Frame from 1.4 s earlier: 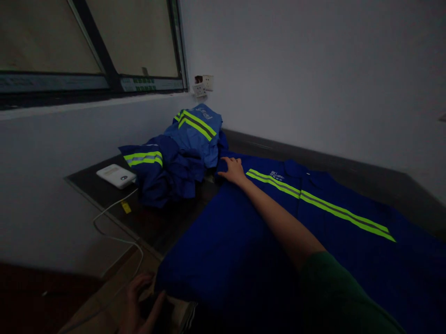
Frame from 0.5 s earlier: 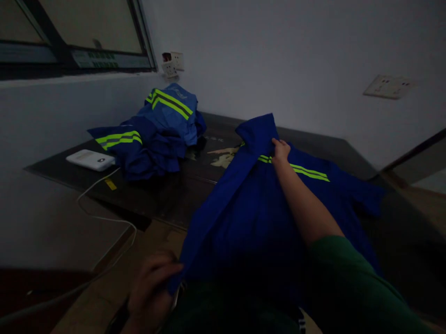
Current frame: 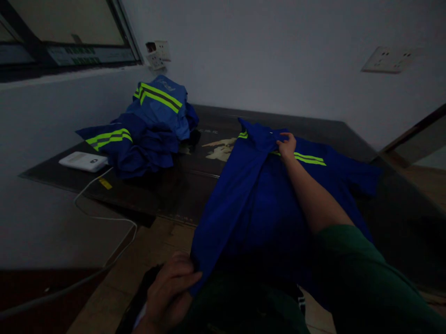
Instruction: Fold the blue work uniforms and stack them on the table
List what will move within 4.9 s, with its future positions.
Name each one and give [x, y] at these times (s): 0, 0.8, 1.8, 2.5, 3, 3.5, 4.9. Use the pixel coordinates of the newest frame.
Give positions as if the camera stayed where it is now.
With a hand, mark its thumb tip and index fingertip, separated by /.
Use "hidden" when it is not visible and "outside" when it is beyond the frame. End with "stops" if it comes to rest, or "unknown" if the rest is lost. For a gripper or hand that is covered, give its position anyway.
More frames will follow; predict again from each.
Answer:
left hand: [196, 280]/[204, 276] [199, 284]/[210, 282] [200, 245]/[204, 244] [228, 261]/[226, 251] [231, 250]/[232, 244] [229, 245]/[232, 241] [240, 246]/[262, 218]
right hand: [276, 144]/[279, 137] [276, 149]/[272, 146] [227, 159]/[230, 149] [256, 160]/[251, 159] [264, 167]/[258, 166] [263, 167]/[256, 166] [256, 173]/[250, 167]

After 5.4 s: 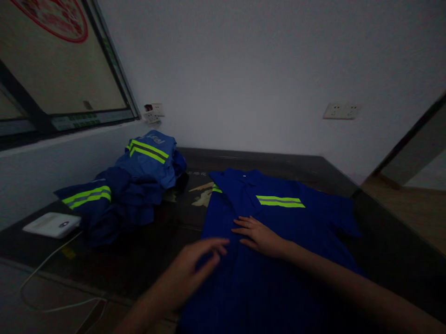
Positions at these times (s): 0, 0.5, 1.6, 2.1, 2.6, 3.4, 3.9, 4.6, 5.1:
blue work shirt with neon stripes: [263, 255] [262, 228] [260, 226] [256, 227] [261, 235] [261, 235] [263, 237] [264, 241] [263, 241]
left hand: [216, 255]/[228, 240] [215, 176]/[220, 173] [225, 172]/[228, 171] [234, 189]/[233, 181] [217, 173]/[214, 165] [214, 171]/[216, 166] [243, 215]/[243, 215] [246, 217]/[247, 214] [239, 187]/[237, 180]
right hand: [239, 241]/[230, 232] [256, 204]/[260, 199] [269, 204]/[266, 197] [265, 186]/[267, 185] [269, 186]/[266, 182] [253, 213]/[249, 209] [252, 217]/[250, 218] [255, 218]/[248, 219] [244, 218]/[243, 215]

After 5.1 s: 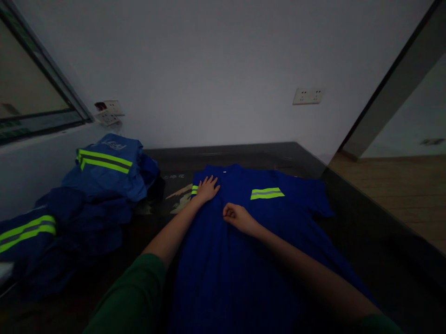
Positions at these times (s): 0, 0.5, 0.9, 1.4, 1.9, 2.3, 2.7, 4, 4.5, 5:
blue work shirt with neon stripes: [247, 241] [245, 239] [244, 240] [243, 241] [241, 232] [241, 232] [241, 232] [256, 240] [258, 241] [234, 244]
left hand: [219, 185]/[217, 178] [225, 188]/[224, 177] [224, 188]/[225, 179] [222, 186]/[225, 181] [233, 210]/[237, 199] [230, 199]/[234, 189] unknown
right hand: [226, 220]/[225, 217] [220, 211]/[221, 209] [219, 218]/[216, 213] [222, 214]/[226, 213] [240, 197]/[239, 188] [237, 186]/[236, 179] [242, 183]/[239, 176] unknown

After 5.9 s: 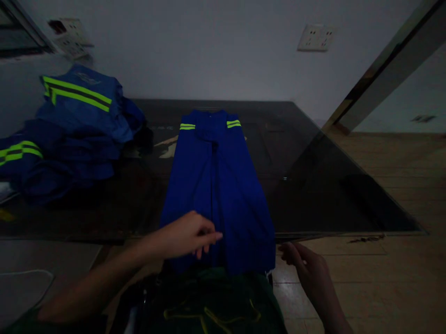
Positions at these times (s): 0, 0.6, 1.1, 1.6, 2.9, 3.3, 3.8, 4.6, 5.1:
blue work shirt with neon stripes: [215, 178] [213, 189] [212, 191] [206, 189] [213, 170] [212, 167] [212, 170] [213, 172] [214, 174]
left hand: [223, 229]/[213, 242] [235, 252]/[244, 260] [228, 259]/[233, 266] [228, 269]/[229, 268] unknown
right hand: [285, 241]/[280, 253] [279, 242]/[263, 239] [263, 243]/[260, 248] [286, 221]/[278, 227] [230, 121]/[232, 118] [229, 121]/[228, 121] [229, 122]/[228, 122] [220, 142]/[214, 149] [221, 139]/[216, 142]

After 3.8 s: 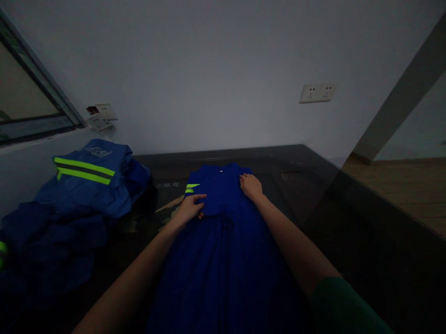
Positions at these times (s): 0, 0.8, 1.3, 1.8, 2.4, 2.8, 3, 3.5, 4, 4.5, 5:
blue work shirt with neon stripes: [223, 239] [226, 244] [227, 246] [230, 247] [230, 247] [231, 249] [231, 249] [231, 249] [231, 249] [231, 249] [238, 282]
left hand: [203, 203]/[207, 195] [213, 216]/[225, 205] [222, 226]/[226, 219] [221, 222]/[225, 221] [230, 226]/[227, 224] [236, 234]/[232, 215] [236, 241]/[231, 216] [232, 245]/[236, 222] outside outside unknown
right hand: [241, 179]/[239, 177] [233, 217]/[226, 227] [234, 214]/[228, 218] [227, 218]/[224, 215] [237, 212]/[232, 204] [236, 211]/[232, 197] [234, 213]/[232, 199] [238, 212]/[235, 198] outside outside unknown

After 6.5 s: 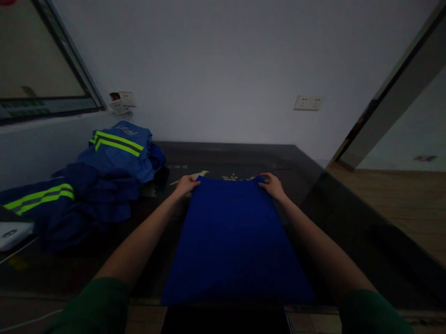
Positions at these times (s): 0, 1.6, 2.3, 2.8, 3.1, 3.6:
right hand: [260, 184]/[260, 176] [261, 182]/[261, 182] [259, 176]/[256, 176] [254, 178]/[261, 183] [255, 180]/[259, 181] [243, 189]/[244, 180]

